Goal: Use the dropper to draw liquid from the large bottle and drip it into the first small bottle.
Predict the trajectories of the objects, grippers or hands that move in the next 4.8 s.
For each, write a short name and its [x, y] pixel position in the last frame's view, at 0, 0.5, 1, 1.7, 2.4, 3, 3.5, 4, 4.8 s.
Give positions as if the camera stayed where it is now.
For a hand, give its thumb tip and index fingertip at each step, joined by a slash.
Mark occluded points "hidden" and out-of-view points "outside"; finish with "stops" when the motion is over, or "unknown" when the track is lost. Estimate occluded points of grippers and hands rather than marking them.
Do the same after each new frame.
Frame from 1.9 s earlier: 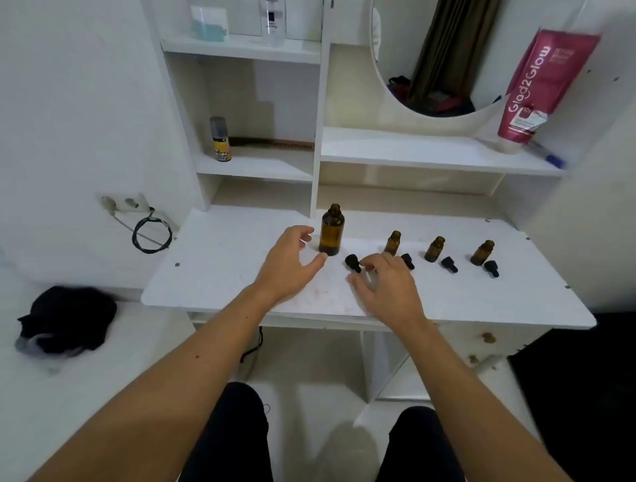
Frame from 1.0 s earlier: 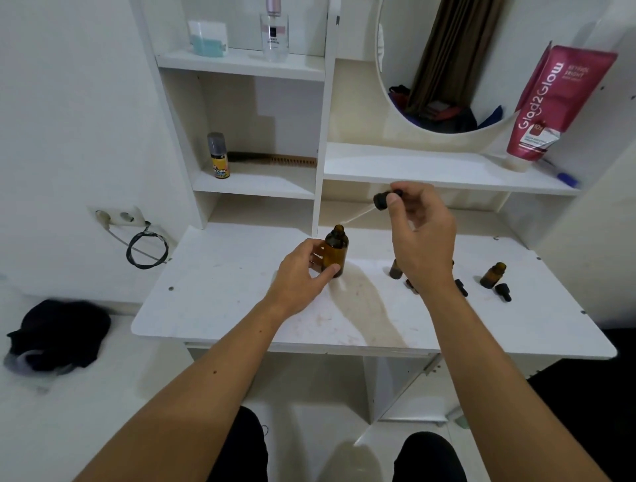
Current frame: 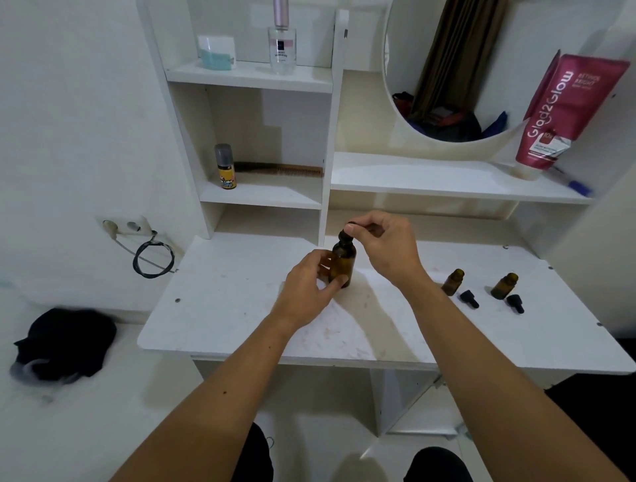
large glass dropper with black cap: [346, 237] [349, 232] [379, 196] [458, 231] [429, 245] [421, 250] [434, 226] [381, 198] [350, 230]
left hand: [346, 276]/[334, 257] [346, 275]/[333, 255] [340, 277]/[322, 256] [401, 294]/[384, 271] [413, 281]/[406, 267] [412, 282]/[404, 269] [397, 288]/[383, 268] [341, 282]/[320, 262] [346, 277]/[334, 257]
right hand: [350, 229]/[350, 229] [353, 225]/[353, 220] [388, 187]/[386, 180] [468, 222]/[467, 215] [434, 237]/[433, 237] [426, 242]/[423, 244] [442, 220]/[441, 212] [392, 189]/[390, 180] [354, 220]/[352, 222]

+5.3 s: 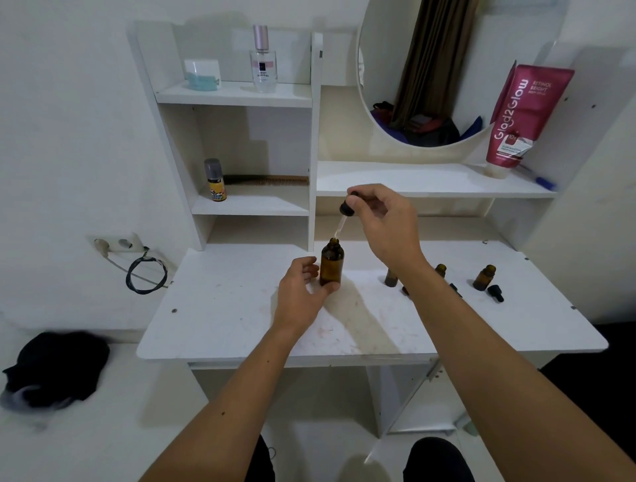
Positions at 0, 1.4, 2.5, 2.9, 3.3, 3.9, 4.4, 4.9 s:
large glass dropper with black cap: [348, 208] [419, 233] [402, 245] [413, 227] [362, 205] [345, 212] [333, 240] [339, 226]
left hand: [338, 282]/[314, 259] [396, 279]/[389, 267] [393, 277]/[387, 266] [385, 285]/[372, 268] [332, 276]/[313, 266] [338, 276]/[324, 258] stops
right hand: [353, 201]/[351, 193] [428, 226]/[426, 220] [406, 238]/[403, 234] [418, 220]/[418, 213] [371, 196]/[370, 188] [350, 205]/[350, 196] [338, 232]/[337, 232] [342, 218]/[342, 212]

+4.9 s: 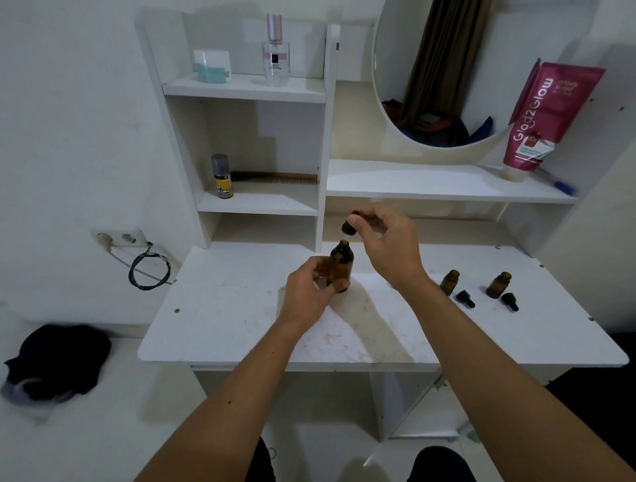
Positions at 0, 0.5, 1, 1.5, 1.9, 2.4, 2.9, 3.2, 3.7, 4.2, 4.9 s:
large glass dropper with black cap: [350, 228] [396, 214] [443, 234] [425, 244] [413, 251] [414, 251] [427, 227] [397, 217] [364, 210] [345, 240] [344, 240]
left hand: [349, 279]/[332, 261] [352, 291]/[332, 279] [401, 291]/[383, 269] [408, 283]/[399, 268] [406, 282]/[399, 269] [407, 282]/[399, 268] [393, 290]/[378, 270] [362, 294]/[350, 279] [350, 281]/[331, 260] [347, 279]/[330, 260] [351, 289]/[327, 276]
right hand: [354, 219]/[354, 214] [406, 206]/[404, 198] [452, 227]/[452, 218] [433, 236]/[432, 232] [420, 244]/[416, 243] [422, 244]/[416, 240] [436, 220]/[434, 211] [408, 209]/[405, 201] [372, 204]/[369, 195] [349, 234]/[347, 227] [397, 261]/[399, 250]

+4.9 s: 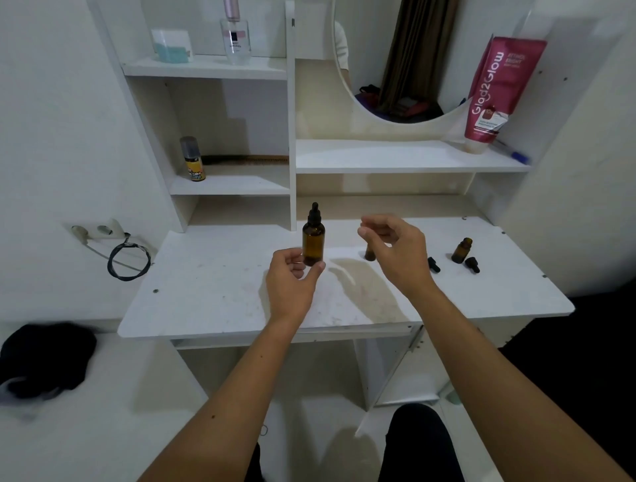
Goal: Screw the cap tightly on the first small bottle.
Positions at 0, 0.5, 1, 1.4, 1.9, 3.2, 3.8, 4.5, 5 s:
small black dropper cap: [389, 265] [389, 265] [408, 249] [399, 224] [374, 237] stops
left hand: [323, 260]/[300, 250] [352, 261]/[343, 247] [380, 254]/[365, 235] [376, 253]/[370, 240] [373, 254]/[369, 242] stops
right hand: [364, 230]/[365, 220] [389, 272]/[399, 262] [417, 250]/[418, 241] [410, 224]/[408, 215] [384, 236]/[377, 224] [382, 234]/[381, 227] [379, 237]/[379, 228] [380, 241]/[372, 230] [376, 242]/[374, 233]

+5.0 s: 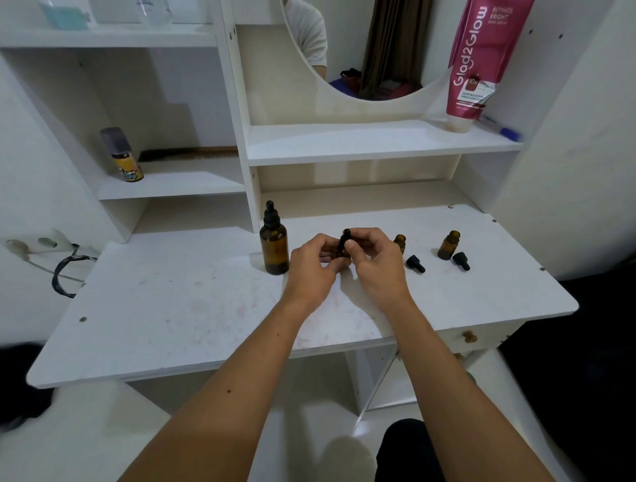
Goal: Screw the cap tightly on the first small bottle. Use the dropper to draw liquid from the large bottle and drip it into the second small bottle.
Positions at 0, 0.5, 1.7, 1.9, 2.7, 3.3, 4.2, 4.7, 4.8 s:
large glass dropper with black cap: [270, 215] [270, 215] [273, 218] [275, 195] [425, 193] [437, 198] [407, 219] [408, 214] [412, 209]
left hand: [345, 259]/[341, 245] [344, 269]/[327, 244] [287, 258]/[268, 240] [289, 257]/[267, 238] [380, 278]/[354, 255] [402, 257]/[389, 240] [397, 255]/[392, 241] [398, 253]/[392, 238] [399, 255]/[386, 236]
right hand: [350, 242]/[346, 232] [356, 244]/[355, 227] [273, 207]/[269, 208] [278, 185]/[274, 179] [437, 181]/[433, 174] [452, 189]/[447, 184] [412, 211]/[409, 213] [415, 205]/[410, 202] [421, 201]/[416, 199]

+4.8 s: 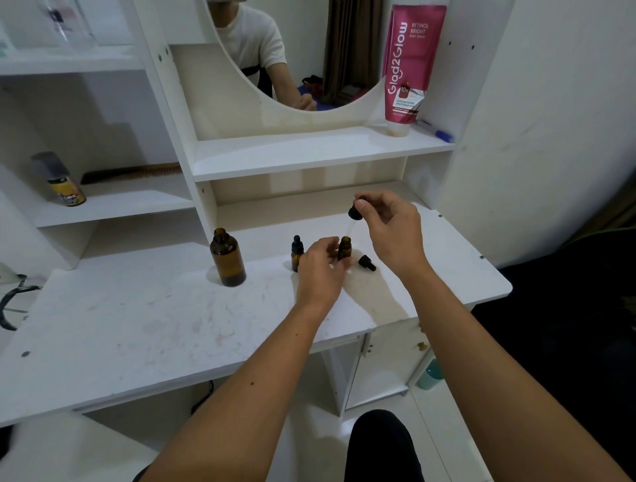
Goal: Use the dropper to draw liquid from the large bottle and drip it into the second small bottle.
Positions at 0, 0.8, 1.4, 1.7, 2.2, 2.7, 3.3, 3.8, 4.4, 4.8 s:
large glass dropper with black cap: [356, 212] [284, 188] [224, 177] [219, 182] [214, 209] [217, 222] [214, 204] [318, 185] [372, 196] [356, 215]
left hand: [351, 256]/[338, 239] [259, 287]/[246, 271] [237, 273]/[217, 253] [237, 270]/[219, 254] [237, 271]/[219, 255] [238, 270]/[219, 254] [240, 270]/[209, 253] [314, 280]/[294, 266] [354, 259]/[336, 240] [348, 254]/[343, 243]
right hand: [361, 205]/[358, 202] [291, 179]/[288, 169] [230, 167]/[227, 160] [222, 172]/[220, 164] [213, 199]/[213, 194] [216, 213]/[214, 208] [215, 195]/[214, 186] [325, 176]/[322, 168] [381, 189]/[378, 185] [361, 208]/[357, 206]

